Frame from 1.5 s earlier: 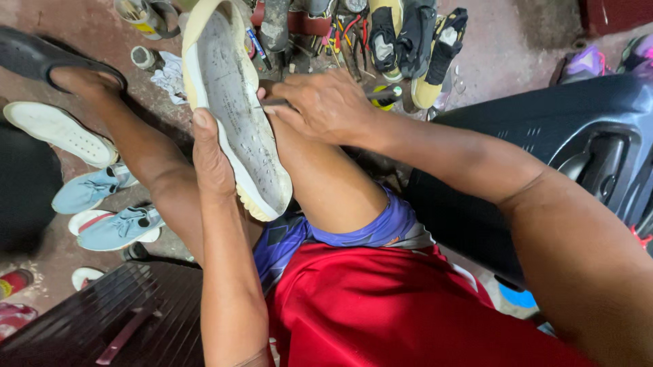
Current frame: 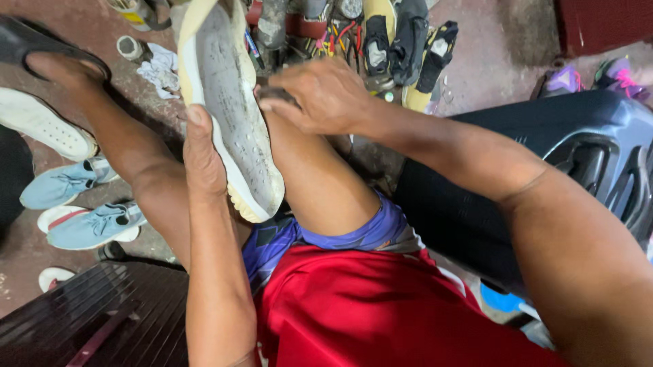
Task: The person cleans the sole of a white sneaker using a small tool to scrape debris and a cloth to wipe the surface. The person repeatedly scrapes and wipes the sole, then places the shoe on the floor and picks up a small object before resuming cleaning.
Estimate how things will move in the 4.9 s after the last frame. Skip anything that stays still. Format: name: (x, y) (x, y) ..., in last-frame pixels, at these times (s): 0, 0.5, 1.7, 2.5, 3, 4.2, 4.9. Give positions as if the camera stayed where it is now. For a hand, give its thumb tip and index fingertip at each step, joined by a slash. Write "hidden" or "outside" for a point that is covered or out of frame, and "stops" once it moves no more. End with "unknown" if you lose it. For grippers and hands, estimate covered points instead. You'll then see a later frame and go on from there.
white and cream sneaker sole: (230, 110) (226, 106) (221, 105) (217, 104) (179, 139) (228, 170) (226, 217)
dark metal scissors: (281, 96) (281, 104) (274, 91) (285, 114) (314, 76) (276, 135) (267, 174)
left hand: (192, 110)/(228, 74) (183, 108)/(221, 68) (186, 111)/(221, 69) (173, 117)/(212, 73) (102, 210)/(130, 91) (287, 198)/(269, 182) (271, 237)/(266, 227)
right hand: (262, 108)/(265, 87) (264, 112)/(262, 88) (262, 111)/(264, 91) (275, 123)/(283, 103) (277, 88)/(274, 70) (245, 155)/(265, 144) (242, 197)/(258, 182)

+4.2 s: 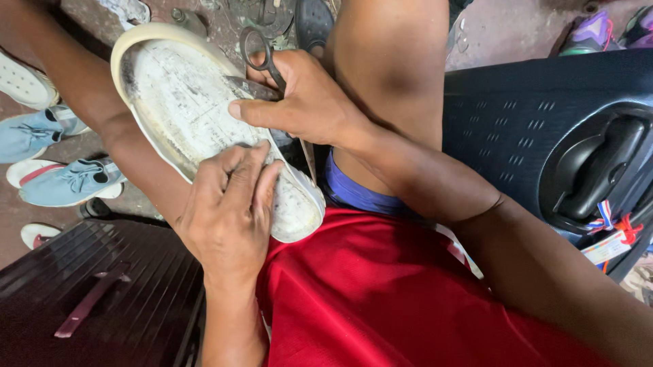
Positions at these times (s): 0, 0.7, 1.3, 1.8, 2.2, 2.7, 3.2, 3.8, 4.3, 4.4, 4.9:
white and cream sneaker sole: (214, 127) (211, 180) (203, 183) (202, 182) (205, 182) (205, 177) (207, 179) (208, 177) (216, 172) (216, 170) (221, 186)
dark metal scissors: (270, 90) (259, 135) (249, 140) (246, 139) (249, 141) (251, 138) (252, 140) (251, 136) (262, 125) (263, 122) (268, 142)
left hand: (281, 164)/(261, 144) (262, 205)/(256, 195) (265, 213)/(257, 213) (265, 210)/(255, 216) (269, 212)/(254, 207) (275, 204)/(261, 191) (267, 216)/(265, 197) (272, 231)/(264, 228) (150, 223)/(168, 253) (170, 215)/(183, 235) (215, 210)/(192, 192)
right hand: (235, 110)/(258, 99) (230, 159)/(248, 143) (226, 165)/(238, 146) (223, 163)/(237, 146) (229, 165)/(239, 144) (228, 164)/(235, 140) (236, 163)/(246, 143) (232, 161)/(237, 143) (237, 154)/(235, 144) (235, 154)/(236, 144) (232, 174)/(262, 140)

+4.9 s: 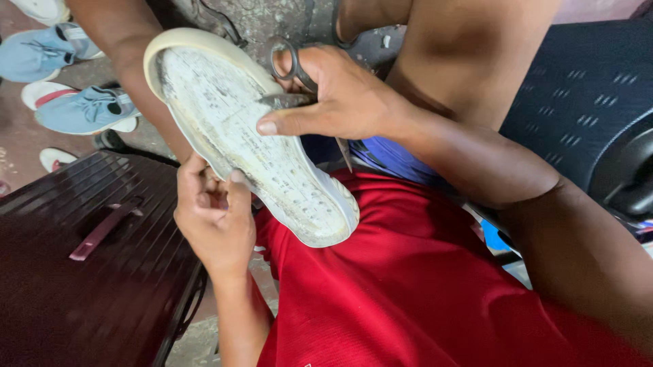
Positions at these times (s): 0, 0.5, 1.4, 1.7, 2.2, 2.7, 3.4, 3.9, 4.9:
white and cream sneaker sole: (245, 141) (242, 143) (175, 128) (292, 154) outside outside outside outside outside
dark metal scissors: (304, 97) (301, 96) outside outside outside outside outside outside outside
left hand: (236, 167)/(213, 144) (129, 143)/(187, 102) (60, 211)/(85, 97) (189, 196)/(286, 88) outside outside outside outside outside
right hand: (260, 129)/(297, 94) (264, 131)/(277, 104) (315, 34)/outside (341, 46)/outside outside outside outside outside outside

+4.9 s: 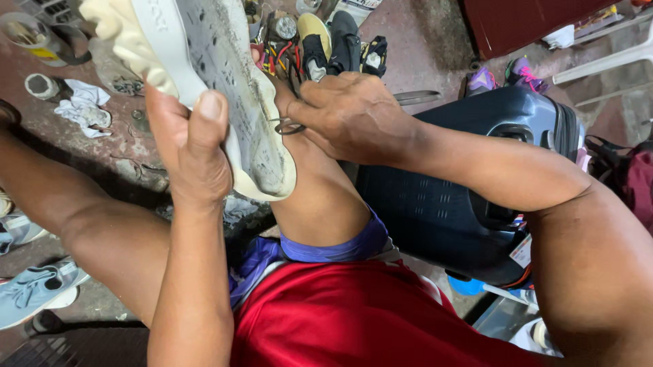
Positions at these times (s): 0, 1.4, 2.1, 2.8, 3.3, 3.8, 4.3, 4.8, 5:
white and cream sneaker sole: (209, 87) (168, 86) (232, 80) (261, 241) (298, 258) (314, 249) (323, 241) (319, 240) (309, 245)
dark metal scissors: (304, 122) (312, 126) (314, 120) (356, 144) (366, 136) (371, 144) (374, 145) (376, 146) (370, 130)
left hand: (210, 97)/(197, 37) (265, 178)/(248, 57) (258, 151)/(278, 81) (263, 128)/(250, 95) (331, 226)/(260, 169) (340, 215)/(285, 171) (344, 209)/(296, 174) (344, 205)/(290, 171) (338, 202)/(275, 160)
right hand: (302, 127)/(292, 107) (310, 147)/(313, 132) (314, 134)/(316, 122) (317, 154)/(323, 137) (320, 151)/(327, 135) (322, 153)/(326, 136) (324, 155)/(329, 140) (323, 152)/(329, 139) (326, 134)/(327, 120)

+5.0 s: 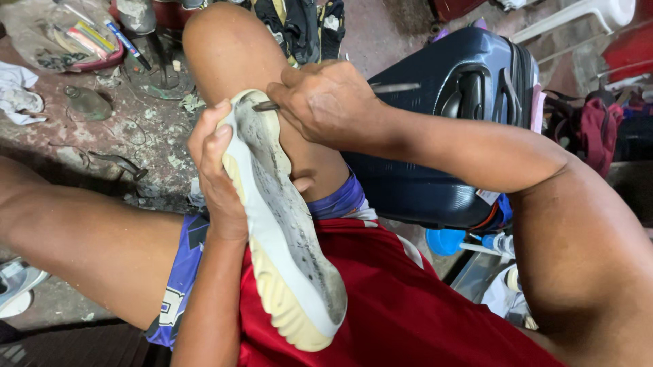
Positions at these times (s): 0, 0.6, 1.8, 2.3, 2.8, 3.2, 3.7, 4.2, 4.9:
white and cream sneaker sole: (281, 222) (277, 218) (280, 213) (264, 230) (77, 295) (20, 259) (17, 203) (29, 204) (13, 241)
dark metal scissors: (326, 98) (326, 93) (332, 120) (306, 129) (204, 94) (133, 118) (119, 112) (127, 117) (131, 131)
left hand: (306, 176)/(227, 137) (258, 144)/(222, 121) (306, 174)/(233, 142) (304, 184)/(212, 142) (195, 256)/(78, 177) (61, 274)/outside outside outside outside
right hand: (283, 107)/(281, 93) (284, 114)/(287, 99) (290, 142)/(290, 120) (295, 147)/(293, 134) (163, 113)/(179, 108) (120, 143)/(124, 122) (129, 142)/(140, 123) (132, 137)/(164, 142) (152, 158)/(160, 150)

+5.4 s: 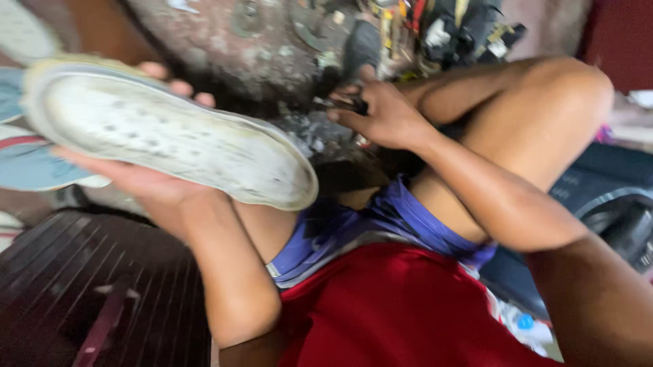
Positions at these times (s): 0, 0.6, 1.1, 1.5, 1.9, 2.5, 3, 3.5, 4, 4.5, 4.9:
white and cream sneaker sole: (173, 135) (178, 123) (191, 135) (199, 130) (191, 135) (185, 137) (255, 162) (314, 187) (328, 179) (347, 156) (352, 157)
dark metal scissors: (352, 104) (285, 87) (281, 75) (281, 75) (281, 75) (281, 75) (281, 75) hidden hidden hidden hidden
left hand: (58, 166)/(120, 80) (83, 158)/(133, 76) (111, 154)/(154, 91) (126, 137)/(160, 82) (109, 148)/(149, 90) (89, 114)/(144, 68) (119, 158)/(180, 74) (169, 252)/(261, 103) (218, 194)/(306, 95) (238, 173)/(331, 68) (245, 161)/(333, 81)
right hand: (331, 119)/(335, 107) (283, 89)/(288, 81) (295, 86)/(293, 68) (401, 111)/(393, 108) (405, 118)/(398, 121) (421, 161)/(417, 158) (413, 97)/(413, 94) (418, 231)/(420, 225) (355, 234)/(353, 224) (375, 224)/(370, 214) (374, 220)/(371, 209)

